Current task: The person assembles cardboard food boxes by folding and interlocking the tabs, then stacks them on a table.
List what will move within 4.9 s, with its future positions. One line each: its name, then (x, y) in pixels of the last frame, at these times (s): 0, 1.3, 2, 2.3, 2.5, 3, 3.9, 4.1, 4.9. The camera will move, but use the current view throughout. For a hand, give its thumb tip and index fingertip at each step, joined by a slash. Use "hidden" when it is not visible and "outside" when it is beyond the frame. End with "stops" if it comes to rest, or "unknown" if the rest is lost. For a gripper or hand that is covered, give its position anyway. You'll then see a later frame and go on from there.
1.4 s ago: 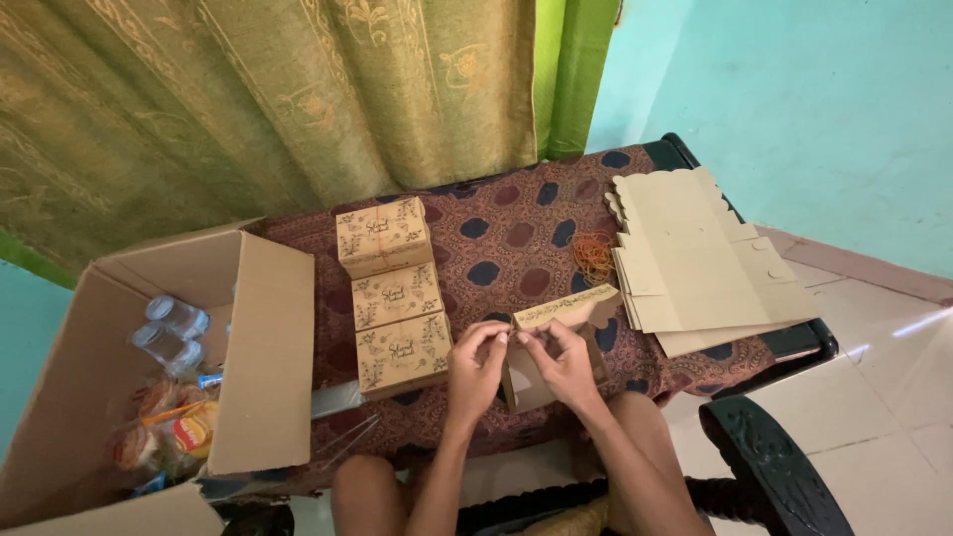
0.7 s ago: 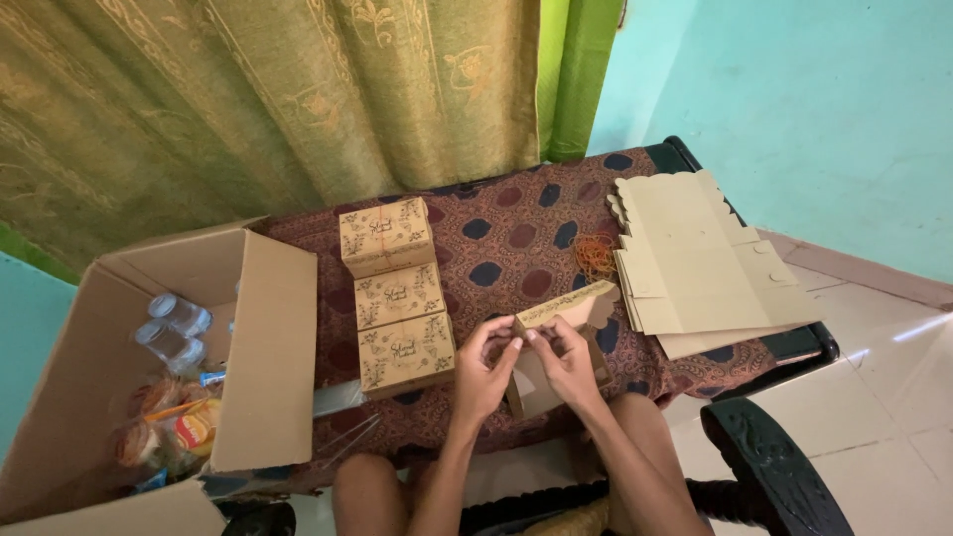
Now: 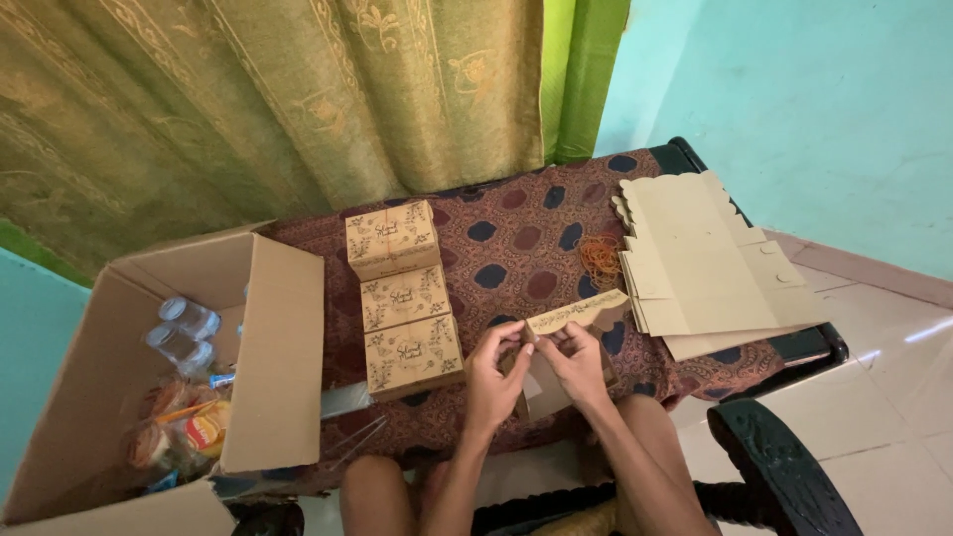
small kraft cardboard food box: (567, 351) (554, 346) stops
left hand: (529, 348)/(524, 322) (502, 313)/(500, 299) (581, 334)/(578, 323) (603, 313)/(597, 299) (598, 314)/(602, 300) (607, 319)/(605, 306) stops
right hand: (535, 340)/(538, 340) (604, 321)/(611, 302) (611, 319)/(609, 302) (614, 314)/(610, 306) (618, 307)/(609, 303) (612, 311)/(608, 307) stops

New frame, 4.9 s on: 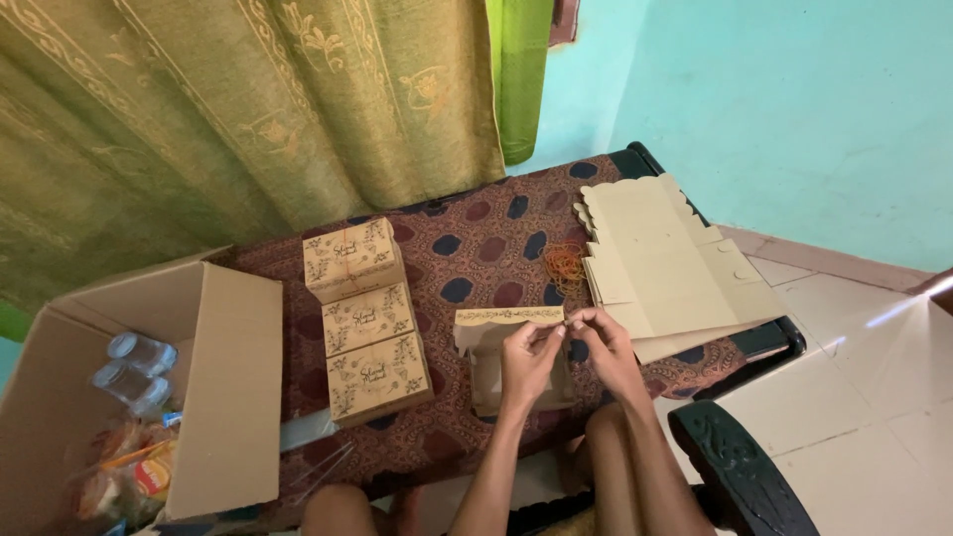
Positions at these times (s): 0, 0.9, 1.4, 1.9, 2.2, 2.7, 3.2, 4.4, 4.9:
left hand: (565, 330)/(564, 322) (562, 327)/(564, 319) (553, 328)/(557, 320) (557, 331)/(563, 318) (541, 348)/(551, 327) (480, 384)/(480, 350) (476, 370)/(469, 343) (472, 424)/(470, 397) (216, 315)/(172, 307)
right hand: (577, 320)/(566, 322) (568, 327)/(566, 323) (567, 330)/(563, 322) (564, 328)/(563, 321) (563, 329)/(569, 316) (562, 355)/(562, 341) (556, 355)/(552, 328) (547, 380)/(541, 328) (540, 398)/(542, 334)

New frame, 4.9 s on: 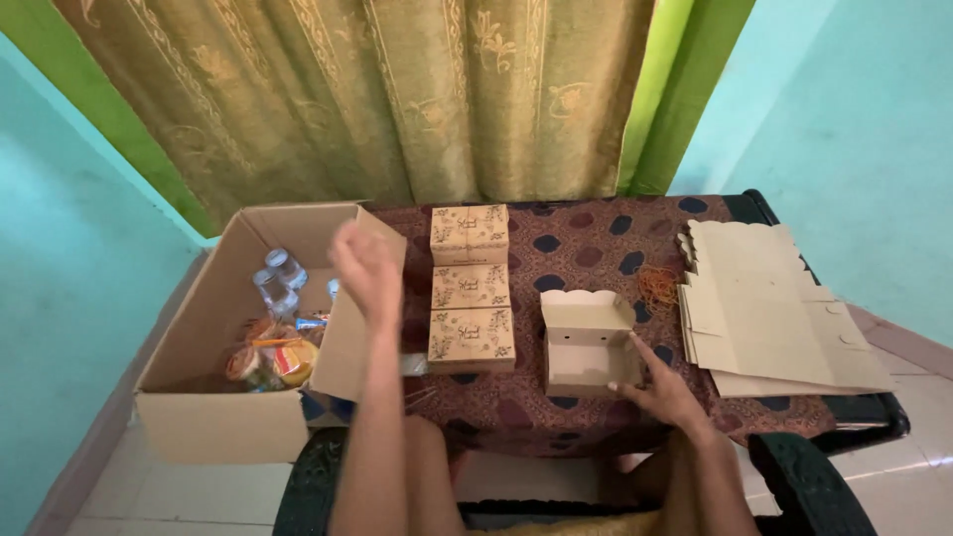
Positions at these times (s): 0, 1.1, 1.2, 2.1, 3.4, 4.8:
wrapped yellow bun with red label: (293, 359) (239, 300) (241, 260) (581, 354) (562, 369) (580, 370)
left hand: (381, 236)/(353, 221) (240, 313)/(199, 301) (244, 275)/(199, 268) (578, 367)/(550, 328) (548, 369)/(523, 329) (550, 374)/(555, 353)
right hand: (613, 390)/(628, 335) (612, 395)/(648, 332) (623, 365)/(658, 334) (602, 341)/(618, 311) (562, 355)/(585, 318) (591, 345)/(592, 320)

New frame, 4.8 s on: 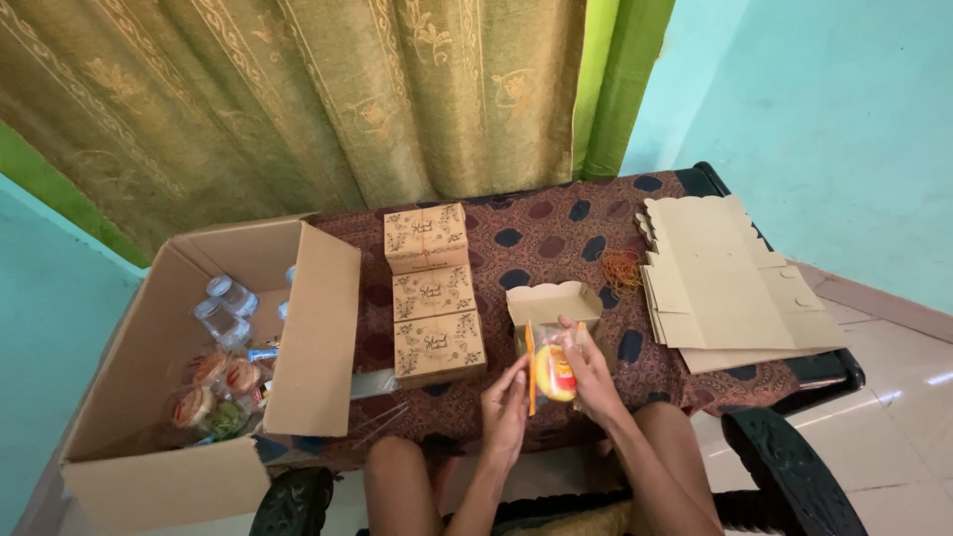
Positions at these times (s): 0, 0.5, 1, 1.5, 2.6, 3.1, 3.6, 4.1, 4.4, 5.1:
wrapped yellow bun with red label: (555, 371) (544, 356) (563, 351) (546, 359) (542, 363) stops
left hand: (525, 379)/(527, 356) (527, 378)/(515, 337) (523, 365)/(510, 330) (536, 387)/(516, 350) stops
right hand: (564, 343)/(561, 316) (534, 358)/(553, 315) (562, 336)/(584, 301) (540, 342)/(555, 324) (548, 349)/(557, 328) (548, 361)/(551, 333) (539, 370)/(523, 337) (555, 356)/(544, 338) (553, 360)/(534, 345) (559, 357)/(562, 341)

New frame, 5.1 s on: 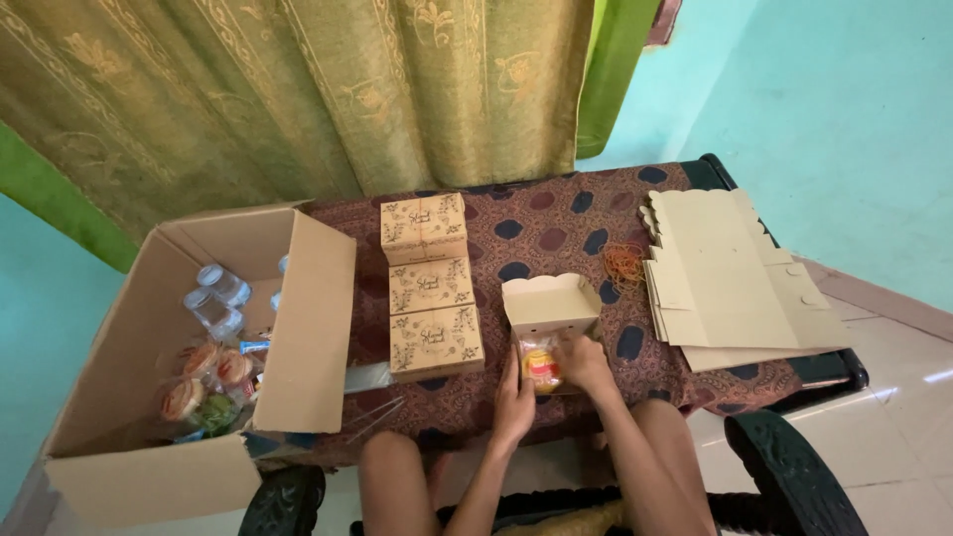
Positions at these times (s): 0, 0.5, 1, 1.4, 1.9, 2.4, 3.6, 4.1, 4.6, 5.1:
blue snack bar packet: (255, 347) (255, 347) (255, 347) (255, 347) (255, 347) (255, 347) (189, 242) (570, 303) (564, 323) (531, 344)
left hand: (528, 382)/(514, 346) (530, 382)/(513, 344) (527, 379)/(511, 345) (532, 384)/(512, 345) (460, 247)/(449, 219) (192, 279)/(179, 280) (188, 265)/(171, 293) (577, 339)/(575, 336) (554, 368)/(561, 355) (532, 381)/(516, 329)
right hand: (559, 354)/(562, 338) (556, 346)/(561, 345) (556, 354)/(559, 338) (560, 349)/(561, 341) (552, 344)/(560, 335) (558, 344)/(567, 330) (561, 339)/(573, 331) (570, 315)/(560, 305) (562, 350)/(551, 327) (551, 371)/(538, 337)

